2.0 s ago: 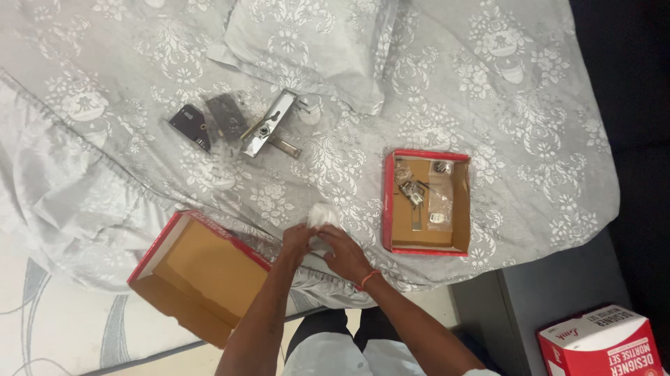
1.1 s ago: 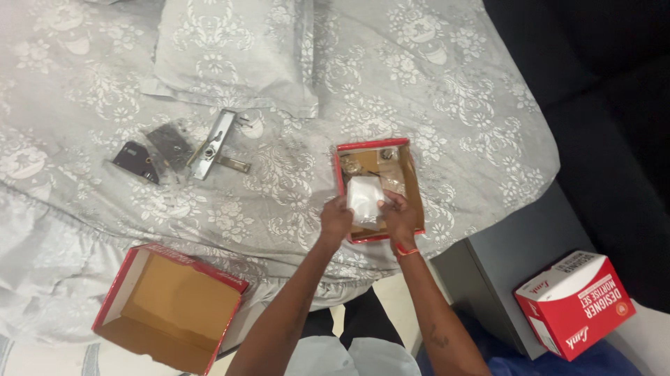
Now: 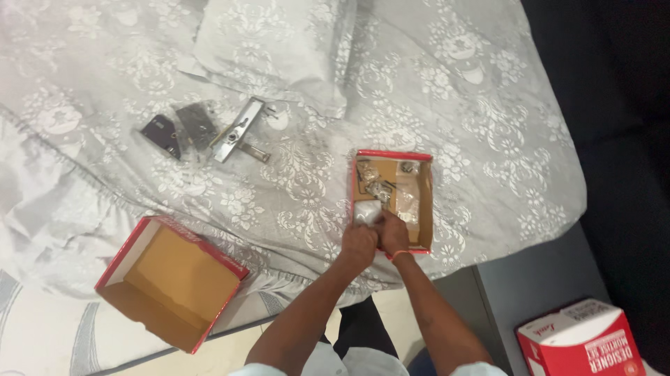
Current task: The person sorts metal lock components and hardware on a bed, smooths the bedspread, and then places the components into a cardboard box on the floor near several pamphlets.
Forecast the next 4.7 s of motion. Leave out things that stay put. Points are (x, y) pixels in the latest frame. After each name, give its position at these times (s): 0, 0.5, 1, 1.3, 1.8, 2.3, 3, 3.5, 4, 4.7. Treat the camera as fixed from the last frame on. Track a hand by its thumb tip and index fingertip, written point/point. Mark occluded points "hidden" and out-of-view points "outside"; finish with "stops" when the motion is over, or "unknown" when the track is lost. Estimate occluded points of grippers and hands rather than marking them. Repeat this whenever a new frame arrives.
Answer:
white translucent plastic bag: (366, 212) (379, 215) (379, 215) (374, 196) (375, 174) (372, 171) (375, 181) stops
long metal screws: (271, 111) (271, 111) (271, 111) (271, 111) (271, 111) (271, 111) (271, 111) (268, 108) (271, 124) (348, 170)
left hand: (369, 242)/(369, 239) (335, 223)/(341, 216) (293, 210)/(298, 204) (318, 225)/(329, 216) (374, 234)/(373, 225) (369, 237)/(368, 230) (273, 133)/(273, 128) (262, 112)/(263, 103) (261, 125)/(269, 119) (332, 173)/(344, 167)
right hand: (372, 226)/(376, 222) (347, 212)/(345, 205) (320, 209)/(320, 205) (361, 218)/(359, 201) (368, 193)/(363, 168) (362, 196)/(360, 169) (298, 127)/(292, 115) (271, 115)/(266, 107) (275, 126)/(271, 118) (348, 173)/(351, 163)

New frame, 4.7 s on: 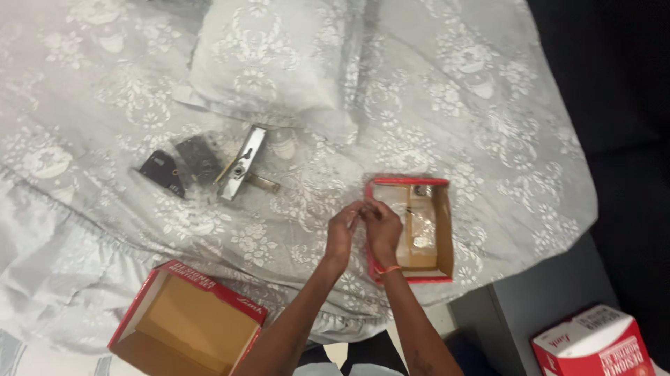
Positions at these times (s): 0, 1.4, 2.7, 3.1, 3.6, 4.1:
silver door handle with backplate: (243, 163) (241, 161) (307, 193) stops
brass spindle rod: (225, 170) (225, 170) (231, 159) (242, 164) (254, 169) (265, 175)
left hand: (349, 212)/(360, 202) (213, 198)/(218, 189) (218, 159)/(217, 157) (239, 175)/(244, 177) (253, 175)/(261, 181) (251, 181)/(257, 180)
right hand: (366, 211)/(367, 200) (238, 198)/(238, 195) (251, 182)/(251, 174) (245, 177)/(238, 180) (259, 186)/(252, 179) (273, 193)/(268, 189)

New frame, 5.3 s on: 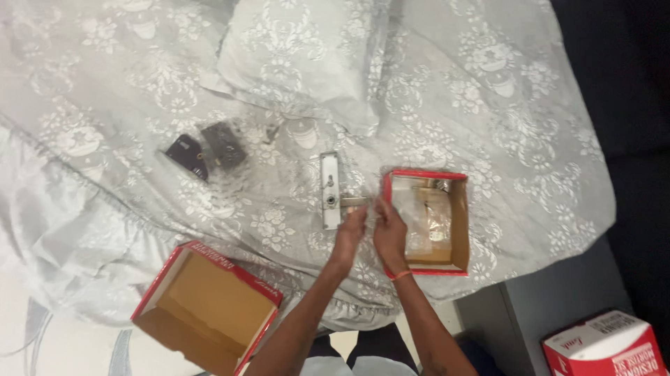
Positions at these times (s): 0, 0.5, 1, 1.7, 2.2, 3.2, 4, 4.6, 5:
small metal fastener pieces: (272, 132) (272, 132) (272, 132) (272, 132) (272, 132) (327, 189) (433, 194) stops
left hand: (353, 211)/(365, 207) (301, 183)/(317, 182) (297, 184)/(321, 189) (401, 208)/(424, 215) (260, 142)/(274, 146) (306, 175)/(325, 171) (270, 137)/(280, 137) (260, 126)/(278, 129) (283, 182)/(297, 176)
right hand: (380, 217)/(380, 199) (329, 190)/(323, 178) (327, 186)/(324, 186) (422, 218)/(427, 206) (295, 154)/(294, 143) (325, 184)/(322, 176) (312, 143)/(309, 133) (268, 139)/(266, 133) (302, 184)/(300, 180)

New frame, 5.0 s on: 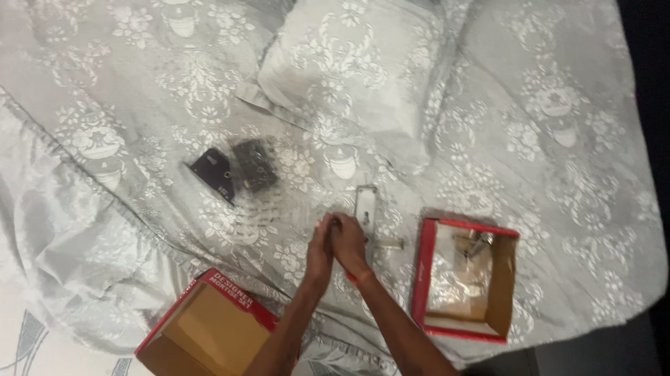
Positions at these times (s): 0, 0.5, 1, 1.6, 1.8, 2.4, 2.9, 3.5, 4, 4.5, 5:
dark lock body in clear plastic wrap: (254, 165) (254, 165) (254, 165) (272, 197) (293, 235) (302, 243) (304, 249) (311, 266) (452, 293) (471, 285) (477, 288)
left hand: (318, 223)/(331, 214) (479, 289)/(485, 284) (281, 252)/(288, 238) (242, 257)/(253, 244) (269, 267)/(278, 264) (283, 276)/(278, 272) (295, 271)/(284, 253) (297, 283)/(292, 274) (428, 301)/(431, 290) (448, 295)/(457, 289) (362, 267)/(367, 253)
right hand: (336, 224)/(334, 217) (477, 295)/(486, 282) (295, 242)/(292, 224) (299, 259)/(297, 247) (313, 306)/(310, 293) (310, 263)/(312, 260) (314, 264)/(325, 247) (324, 288)/(334, 277) (462, 316)/(468, 310) (481, 316)/(489, 303) (385, 273)/(395, 248)

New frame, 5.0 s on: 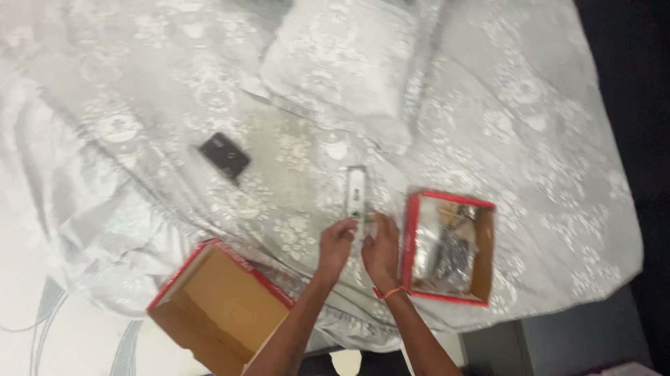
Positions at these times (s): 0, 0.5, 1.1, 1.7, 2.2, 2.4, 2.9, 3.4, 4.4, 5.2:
silver door handle with backplate: (356, 201) (356, 201) (356, 201) (356, 201) (356, 201) (356, 201) (356, 201) (353, 210) (416, 276) (429, 236)
black mortise lock body: (224, 156) (224, 156) (232, 167) (330, 235) (446, 258) (434, 242) stops
left hand: (349, 235)/(354, 224) (234, 189)/(224, 182) (232, 194)/(229, 188) (318, 263)/(323, 253) (434, 282)/(436, 280) (428, 269)/(434, 266) (352, 246)/(348, 229) (325, 234)/(332, 234) (404, 279)/(398, 258) (426, 262)/(430, 248)
right hand: (368, 236)/(377, 213) (263, 177)/(260, 159) (246, 172)/(251, 170) (348, 248)/(350, 245) (460, 280)/(458, 278) (447, 265)/(445, 261) (381, 245)/(384, 235) (364, 247)/(364, 232) (440, 293)/(429, 277) (432, 261)/(436, 243)

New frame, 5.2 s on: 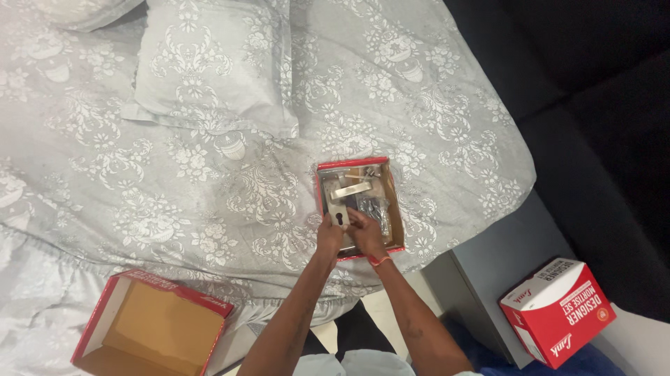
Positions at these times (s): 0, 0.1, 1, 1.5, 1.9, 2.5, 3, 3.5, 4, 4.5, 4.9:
red cardboard box lid: (154, 327) (154, 327) (154, 327) (154, 327) (154, 327) (155, 335) (145, 305) (237, 216) (366, 200) (365, 203) (361, 199)
left hand: (341, 229)/(342, 215) (340, 226)/(343, 217) (341, 245)/(337, 225) (342, 250)/(339, 233) (290, 269)/(279, 251) (206, 306)/(177, 301) (156, 327)/(113, 317) (207, 288)/(190, 243) (311, 217)/(320, 206) (333, 220)/(336, 221) (328, 206)/(332, 206)
right hand: (345, 226)/(347, 209) (342, 230)/(343, 209) (360, 250)/(355, 237) (352, 249)/(348, 242) (327, 259)/(324, 238) (232, 311)/(226, 297) (221, 283)/(216, 275) (300, 238)/(283, 236) (403, 221)/(401, 210) (405, 212)/(404, 205) (400, 199)/(397, 197)

